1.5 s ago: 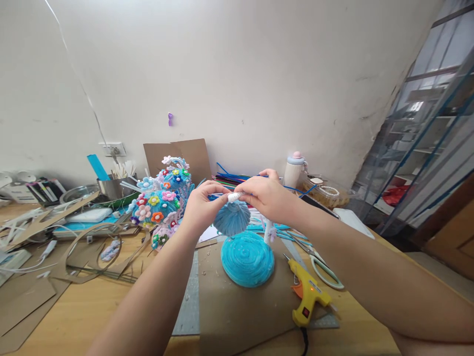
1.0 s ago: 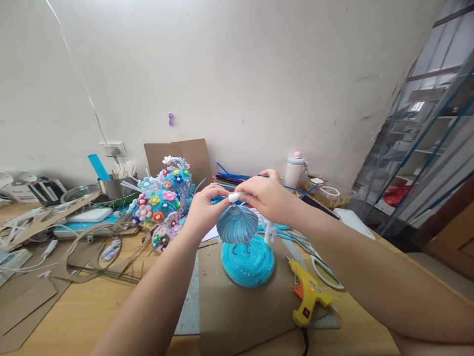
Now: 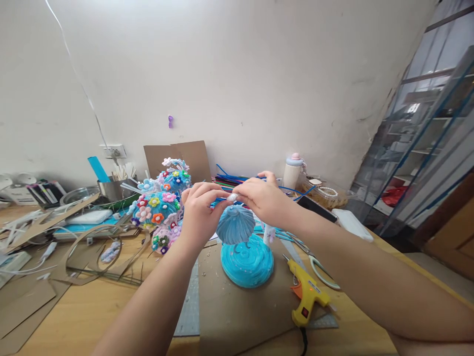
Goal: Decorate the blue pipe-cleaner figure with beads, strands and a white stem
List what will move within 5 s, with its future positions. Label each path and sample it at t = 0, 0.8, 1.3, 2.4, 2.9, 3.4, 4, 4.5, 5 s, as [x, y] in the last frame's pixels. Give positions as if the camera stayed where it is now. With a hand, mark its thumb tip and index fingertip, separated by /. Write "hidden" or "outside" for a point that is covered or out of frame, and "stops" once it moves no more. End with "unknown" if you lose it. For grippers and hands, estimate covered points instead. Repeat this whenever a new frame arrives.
left hand: [231, 198]/[230, 199] [232, 204]/[226, 204] [232, 206]/[233, 208] [233, 203]/[232, 208] [233, 205]/[232, 209] [225, 201]/[225, 201] [233, 202]/[232, 204] [231, 204]/[229, 207] [226, 207]/[226, 201]

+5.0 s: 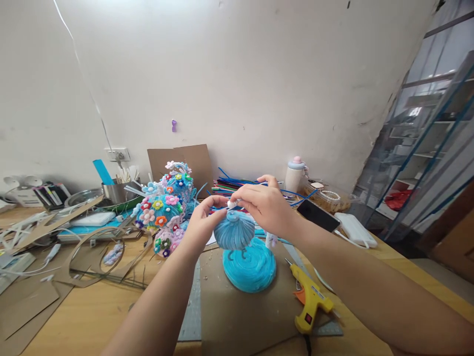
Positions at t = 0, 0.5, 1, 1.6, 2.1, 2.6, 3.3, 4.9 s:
left hand: [229, 210]/[229, 204] [239, 223]/[236, 207] [239, 219]/[237, 210] [236, 204]/[234, 206] [236, 202]/[234, 204] [236, 205]/[235, 206] [237, 211]/[234, 208] unknown

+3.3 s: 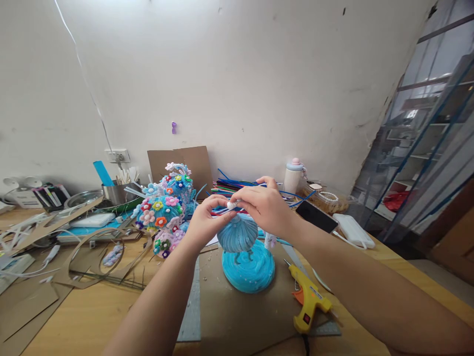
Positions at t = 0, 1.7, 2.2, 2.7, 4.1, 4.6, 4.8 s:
blue pipe-cleaner figure with round base and white stem: [243, 244] [244, 243] [239, 244] [240, 244] [241, 252] [234, 257] [231, 260]
right hand: [238, 200]/[232, 205] [241, 202]/[232, 208] [238, 203]/[230, 205] [236, 204]/[230, 205] [290, 277]/[273, 278] [282, 264]/[266, 264] [275, 255]/[263, 259]

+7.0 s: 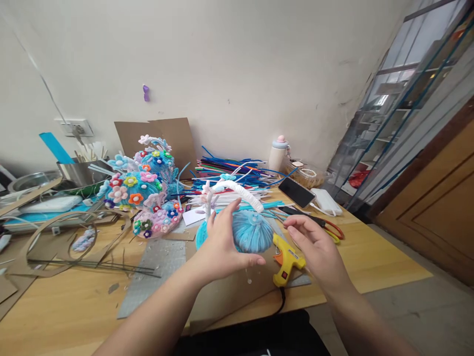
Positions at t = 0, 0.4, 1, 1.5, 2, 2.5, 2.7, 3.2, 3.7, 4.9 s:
blue pipe-cleaner figure with round base and white stem: [237, 232] [237, 232] [242, 223] [240, 212] [237, 215] stops
left hand: [267, 262]/[240, 201] [264, 269]/[238, 203] [257, 250]/[241, 201] [249, 235]/[235, 194] [243, 195]/[242, 195] [244, 196]/[240, 194] stops
right hand: [289, 226]/[286, 225] [297, 209]/[291, 203] [264, 255]/[266, 199] [252, 225]/[256, 190] [248, 225]/[251, 195] [249, 223]/[248, 192] [248, 222]/[248, 192] [247, 222]/[248, 193] [247, 222]/[248, 192] [244, 224]/[247, 194]

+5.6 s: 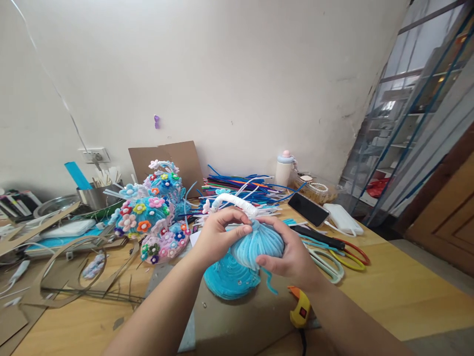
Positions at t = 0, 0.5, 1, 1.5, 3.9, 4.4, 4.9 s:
blue pipe-cleaner figure with round base and white stem: [243, 251] [242, 251] [241, 250] [241, 251] [239, 260] stops
right hand: [253, 258]/[254, 222] [253, 258]/[253, 220] [253, 259]/[253, 222] [252, 262]/[253, 220] [310, 315]/[284, 270] [297, 304]/[278, 267] [295, 297]/[280, 265]

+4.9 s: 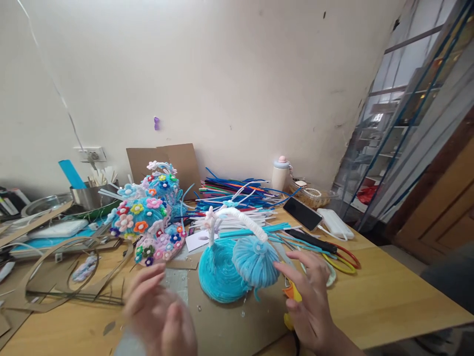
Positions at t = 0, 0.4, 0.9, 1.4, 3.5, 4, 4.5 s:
left hand: [162, 313]/[147, 291] [214, 268]/[214, 289] [222, 278]/[225, 282] [216, 214]/[226, 203] [207, 261]/[209, 253] [212, 269]/[213, 257] [213, 264]/[212, 252]
right hand: [289, 298]/[275, 266] [270, 341]/[270, 352] [305, 319]/[292, 313] [284, 194]/[276, 193] unknown

